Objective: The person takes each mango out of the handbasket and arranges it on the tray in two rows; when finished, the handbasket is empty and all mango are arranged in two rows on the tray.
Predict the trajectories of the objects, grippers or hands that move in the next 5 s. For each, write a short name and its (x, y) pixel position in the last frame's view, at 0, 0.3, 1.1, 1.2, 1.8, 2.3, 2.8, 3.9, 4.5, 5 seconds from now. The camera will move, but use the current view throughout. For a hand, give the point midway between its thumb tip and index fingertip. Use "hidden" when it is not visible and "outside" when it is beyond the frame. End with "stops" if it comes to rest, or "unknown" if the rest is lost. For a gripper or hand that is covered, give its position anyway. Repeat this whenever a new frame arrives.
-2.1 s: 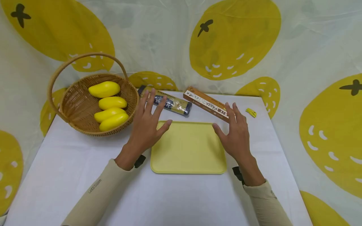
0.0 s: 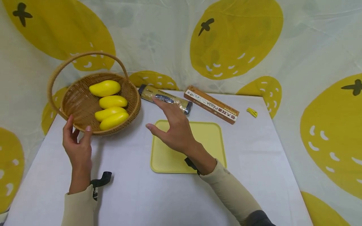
yellow mango: (114, 121) (114, 121) (114, 121) (114, 121) (113, 129) (110, 125) (111, 118) (148, 116) (161, 120) (168, 125)
right hand: (152, 113) (133, 117) (111, 122) (112, 124) (113, 126) (111, 121) (113, 112) (152, 111) (166, 117) (170, 124)

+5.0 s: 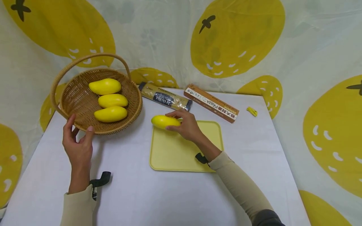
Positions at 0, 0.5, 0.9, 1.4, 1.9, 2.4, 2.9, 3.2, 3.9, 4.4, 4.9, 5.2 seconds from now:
right hand: (169, 121) (170, 125) (169, 127) (169, 126) (169, 125) (157, 116) (136, 110) (126, 110) (106, 110) (104, 110) (108, 113) (109, 115)

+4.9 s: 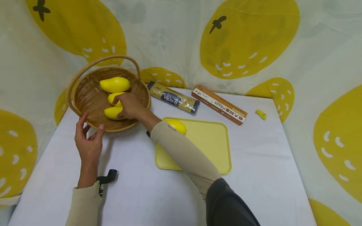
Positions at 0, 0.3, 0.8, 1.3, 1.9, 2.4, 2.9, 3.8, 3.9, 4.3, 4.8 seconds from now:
yellow mango: (117, 112) (116, 113) (115, 117) (111, 114) (115, 107) (130, 104) (156, 109) (190, 122) (192, 123) (197, 126) (199, 128)
right hand: (117, 111) (118, 113) (117, 115) (114, 114) (119, 108) (135, 106) (162, 110) (198, 123) (200, 124) (204, 126) (205, 128)

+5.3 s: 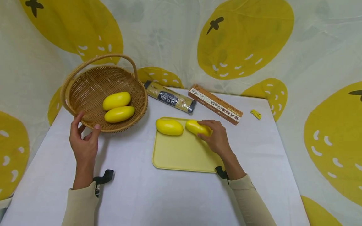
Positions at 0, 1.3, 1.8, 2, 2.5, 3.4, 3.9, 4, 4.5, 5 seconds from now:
yellow mango: (199, 128) (201, 130) (204, 136) stops
right hand: (202, 129) (207, 128) (190, 118) (179, 114) (149, 107) (115, 107) (113, 108) (113, 109) (116, 111) (117, 114)

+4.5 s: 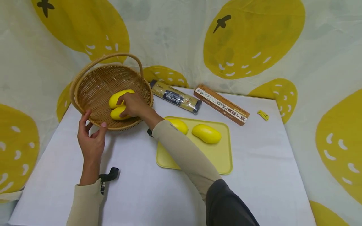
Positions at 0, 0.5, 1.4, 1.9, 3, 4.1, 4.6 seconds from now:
yellow mango: (122, 113) (121, 114) (114, 116) (113, 111) (135, 112) (172, 145) (172, 149)
right hand: (121, 110) (122, 112) (115, 116) (114, 110) (138, 113) (175, 147) (174, 151)

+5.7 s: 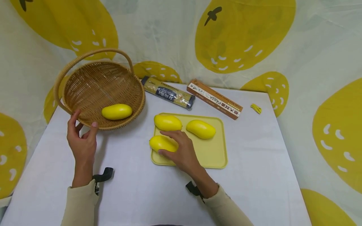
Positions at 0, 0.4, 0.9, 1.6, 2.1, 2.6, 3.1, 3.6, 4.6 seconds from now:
yellow mango: (117, 112) (117, 112) (117, 112) (117, 112) (117, 112) (116, 112) (116, 112) (113, 111) (107, 103)
right hand: (162, 142) (148, 131) (127, 119) (110, 108) (112, 109) (114, 109) (115, 110) (113, 109) (108, 102)

